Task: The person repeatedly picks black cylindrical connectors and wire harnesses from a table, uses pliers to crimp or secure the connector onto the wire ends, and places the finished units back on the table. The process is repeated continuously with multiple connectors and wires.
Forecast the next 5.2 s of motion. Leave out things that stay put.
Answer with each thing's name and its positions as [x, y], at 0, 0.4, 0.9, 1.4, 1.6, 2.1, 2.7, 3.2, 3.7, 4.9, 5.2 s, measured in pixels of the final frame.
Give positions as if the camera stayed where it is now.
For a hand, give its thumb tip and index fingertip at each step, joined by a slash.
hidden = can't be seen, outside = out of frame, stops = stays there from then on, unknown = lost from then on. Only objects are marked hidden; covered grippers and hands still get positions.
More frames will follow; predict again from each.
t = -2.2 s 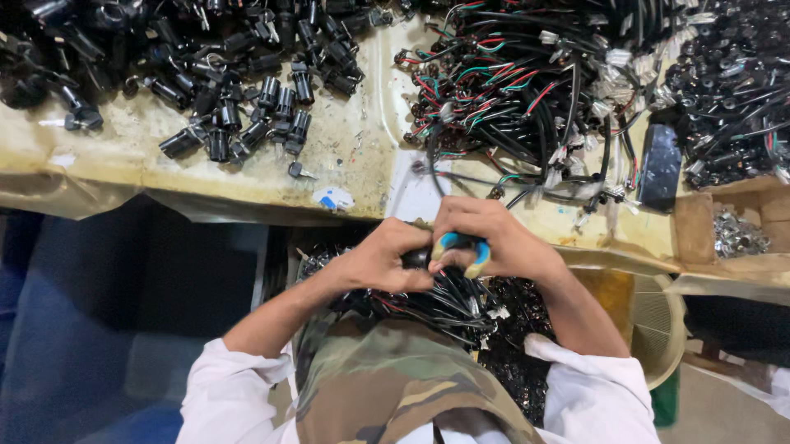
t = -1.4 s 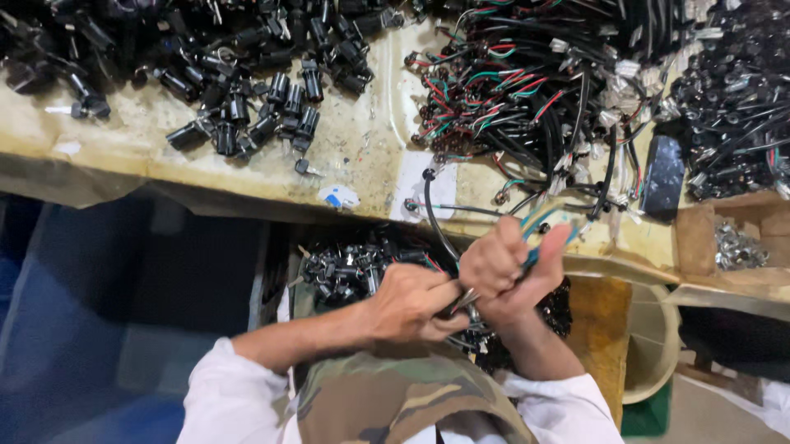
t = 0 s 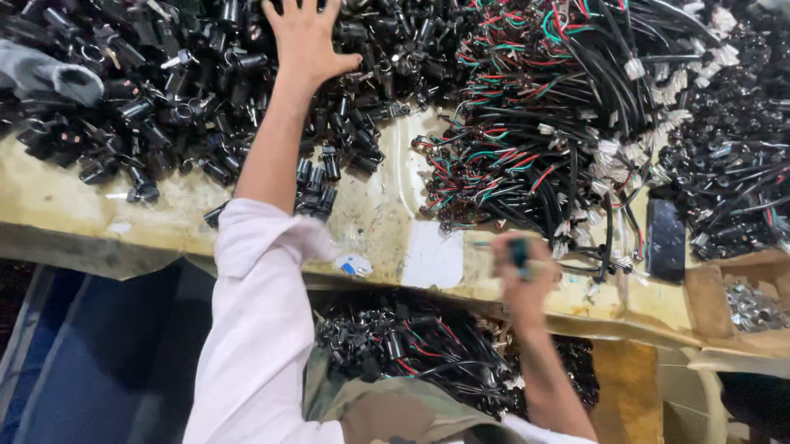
blue-handled pliers: [520, 255] [623, 257] [428, 258] [433, 258] [433, 260] [454, 328] [502, 347] [453, 227] [459, 232] [450, 311] [432, 307]
black cylindrical connector: hidden hidden hidden hidden [374, 145] [409, 332] [428, 377] [392, 342] hidden hidden hidden
black wire harness: hidden hidden [508, 224] [507, 218] [487, 226] [453, 228] [423, 286] [441, 360] hidden hidden hidden
black cylindrical connector: hidden hidden hidden hidden hidden hidden hidden hidden [338, 200] [406, 323] [397, 318]
right hand: [495, 240]/[498, 240] [582, 231]/[587, 237] [423, 265]/[435, 247] [427, 264]/[440, 253] [423, 272]/[435, 262] [435, 342]/[437, 326] [550, 364]/[488, 366] [452, 236]/[460, 224] [448, 238]/[449, 224] [425, 333]/[428, 312] [403, 319]/[415, 304]

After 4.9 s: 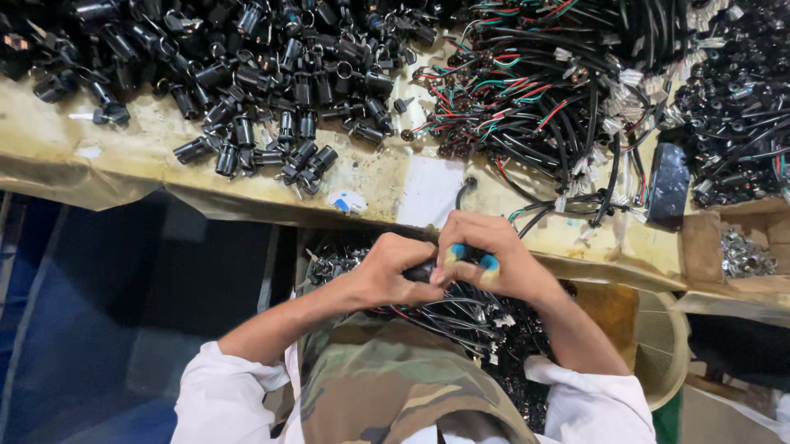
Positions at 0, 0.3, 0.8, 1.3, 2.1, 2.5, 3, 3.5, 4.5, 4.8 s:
blue-handled pliers: [472, 259] [449, 255] [455, 259] [523, 281] [471, 187] [628, 142] [437, 190] [450, 273] [497, 205] [479, 193]
black cylindrical connector: [420, 271] [410, 266] [410, 276] [441, 311] hidden hidden hidden hidden hidden hidden
black wire harness: [460, 200] [449, 189] [440, 197] [468, 222] hidden hidden hidden hidden hidden hidden
black cylindrical connector: hidden hidden hidden hidden [366, 133] [373, 178] [387, 232] [411, 276] [409, 295] hidden
black wire harness: hidden hidden hidden hidden [539, 198] [538, 175] [502, 138] [431, 188] [459, 314] hidden
left hand: [443, 291]/[432, 275] [428, 277]/[424, 259] [428, 288]/[423, 272] [453, 323]/[442, 309] [369, 147]/[370, 122] [391, 186]/[370, 161] [413, 243]/[412, 223] [425, 297]/[429, 280] [393, 337]/[422, 314] [343, 179]/[328, 156]
right hand: [444, 280]/[448, 260] [419, 267]/[432, 252] [434, 275]/[445, 265] [533, 281]/[499, 288] [476, 201]/[489, 183] [576, 151]/[573, 148] [442, 203]/[442, 186] [435, 278]/[436, 270] [488, 209]/[485, 188] [471, 196]/[473, 180]

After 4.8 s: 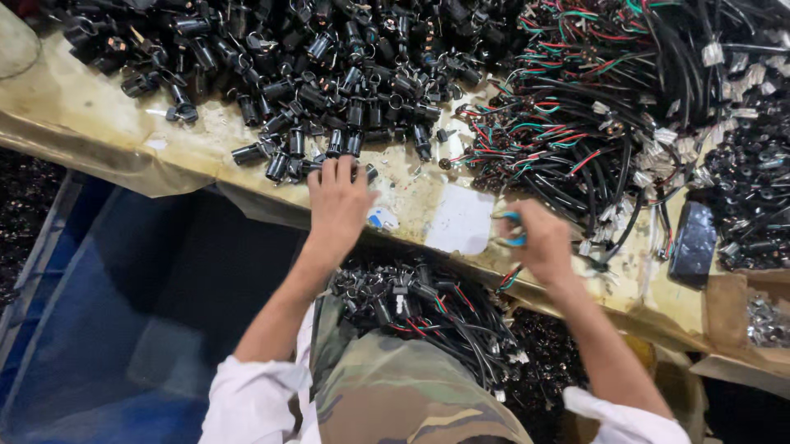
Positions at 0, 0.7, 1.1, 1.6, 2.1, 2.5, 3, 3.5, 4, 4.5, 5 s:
blue-handled pliers: [511, 229] [482, 240] [503, 315] [575, 343] [614, 313] [510, 283] [493, 225] [474, 234] [461, 251] [500, 296] [513, 288]
black cylindrical connector: [358, 174] [443, 256] [450, 303] [449, 332] [393, 357] hidden hidden hidden hidden hidden hidden
black wire harness: hidden [545, 235] [453, 239] [448, 257] [474, 318] hidden hidden hidden hidden hidden hidden
black cylindrical connector: hidden hidden hidden hidden hidden [416, 184] [417, 197] [417, 250] [431, 263] [446, 302] [454, 293]
black wire harness: hidden [571, 229] [571, 229] [571, 229] [571, 229] [571, 229] [567, 220] [540, 227] [529, 228] [536, 224] [508, 278]
left hand: [382, 200]/[372, 177] [448, 275]/[461, 257] [464, 329]/[466, 311] [462, 343]/[458, 328] [422, 379]/[422, 363] [434, 193]/[427, 188] [422, 208]/[420, 179] [445, 264]/[428, 234] [452, 278]/[454, 261] [459, 317]/[456, 303] [464, 304]/[452, 291]
right hand: [502, 232]/[506, 216] [477, 240]/[488, 229] [491, 319]/[485, 307] [564, 375]/[525, 340] [592, 331]/[561, 317] [492, 265]/[491, 257] [477, 236]/[496, 219] [464, 246]/[475, 231] [464, 250]/[472, 236] [463, 293]/[473, 283] [472, 287]/[489, 283]

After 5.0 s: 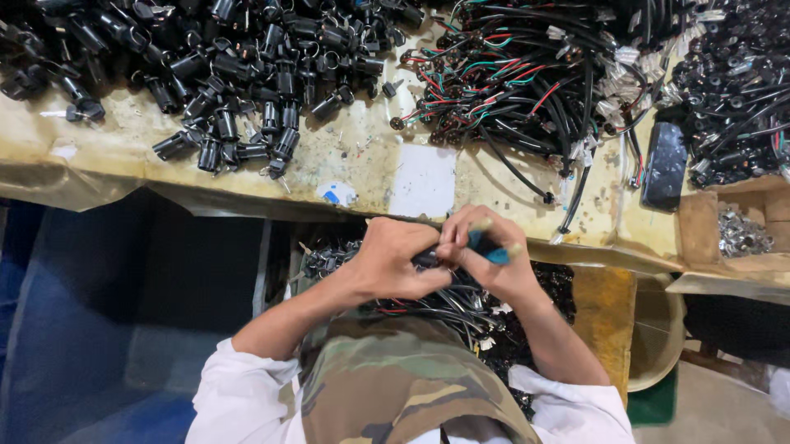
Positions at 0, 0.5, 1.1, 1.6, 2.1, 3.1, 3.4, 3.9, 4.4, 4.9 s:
blue-handled pliers: [486, 244] [550, 278] [450, 133] [416, 175] [419, 180] [479, 231] [534, 273] [443, 157] [452, 184] [463, 185]
black cylindrical connector: [427, 259] [444, 295] [400, 286] hidden hidden hidden hidden hidden hidden hidden
black wire harness: [454, 265] [475, 252] [433, 309] hidden hidden hidden hidden hidden hidden hidden
black cylindrical connector: hidden hidden [329, 104] [303, 98] [367, 166] [411, 247] [436, 297] hidden hidden hidden
black wire harness: hidden hidden hidden [446, 147] [454, 146] [427, 169] [428, 208] hidden hidden hidden
black cylindrical connector: hidden hidden hidden hidden hidden hidden hidden hidden [372, 98] [403, 214]
left hand: [439, 268]/[425, 257] [456, 309]/[450, 291] [391, 324]/[418, 309] [336, 114]/[327, 94] [391, 180]/[373, 154] [430, 261]/[422, 246] [458, 310]/[438, 297] [386, 293]/[417, 268] [384, 117]/[378, 88] [429, 234]/[399, 201]
right hand: [445, 250]/[461, 243] [593, 312]/[533, 291] [434, 159]/[438, 144] [407, 189]/[421, 178] [416, 195]/[422, 174] [444, 238]/[451, 229] [559, 298]/[504, 294] [462, 162]/[464, 150] [460, 201]/[454, 171] [450, 182]/[459, 172]

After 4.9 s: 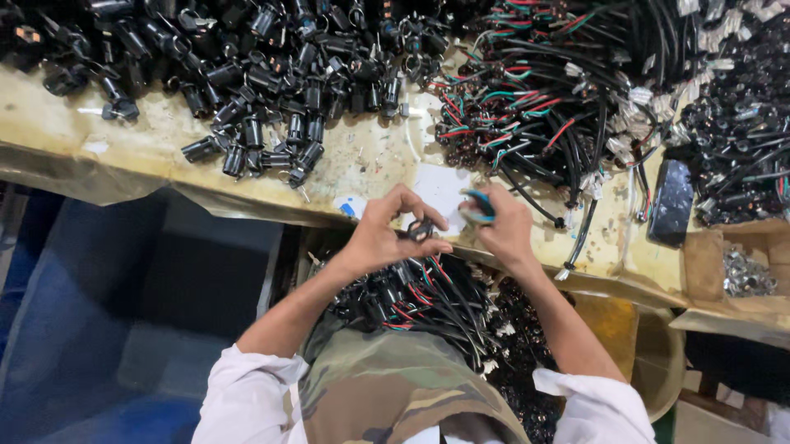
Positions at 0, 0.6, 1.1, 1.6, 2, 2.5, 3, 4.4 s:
blue-handled pliers: [478, 206] [465, 267] [522, 241] [529, 250] [462, 254] [542, 300] [511, 166] [479, 136]
black cylindrical connector: [420, 231] [420, 265] [420, 243] [428, 251] [416, 263] [443, 315] [410, 278] hidden
black wire harness: hidden [521, 181] [442, 212] [492, 190] [449, 188] [495, 232] [480, 251] hidden
left hand: [444, 251]/[416, 218] [442, 286]/[440, 267] [436, 265]/[437, 242] [443, 273]/[445, 255] [431, 275]/[429, 252] [461, 327]/[447, 313] [438, 296]/[443, 285] [429, 107]/[435, 82]
right hand: [465, 202]/[474, 194] [438, 280]/[442, 260] [489, 237]/[488, 240] [490, 249]/[493, 242] [423, 256]/[437, 248] [560, 318]/[509, 312] [518, 175]/[532, 160] [482, 155]/[490, 135]

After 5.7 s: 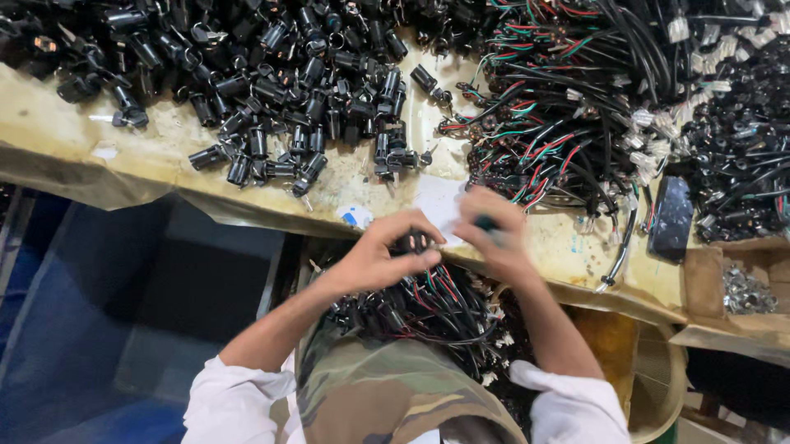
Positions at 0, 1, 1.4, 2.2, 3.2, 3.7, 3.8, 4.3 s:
blue-handled pliers: [488, 227] [545, 313] [504, 214] [433, 205] [548, 213] [468, 267] [468, 280] [505, 286]
black cylindrical connector: [412, 243] [443, 331] [401, 323] hidden hidden hidden hidden hidden
black wire harness: [467, 197] [446, 247] [447, 338] hidden hidden hidden hidden hidden
black cylindrical connector: hidden hidden hidden [407, 134] [413, 223] [419, 289] [419, 291] [416, 285]
black wire harness: hidden hidden hidden hidden [499, 207] [426, 213] [424, 205] [451, 223]
left hand: [435, 258]/[434, 243] [467, 341]/[445, 325] [397, 345]/[426, 320] [407, 159]/[402, 135] [421, 228]/[434, 202] [436, 315]/[431, 298] [439, 315]/[439, 298] [435, 300]/[437, 280]
right hand: [448, 231]/[464, 222] [540, 324]/[506, 329] [500, 216]/[501, 196] [435, 220]/[438, 199] [498, 200]/[511, 198] [438, 298]/[444, 278] [437, 305]/[445, 286] [473, 273]/[473, 271]

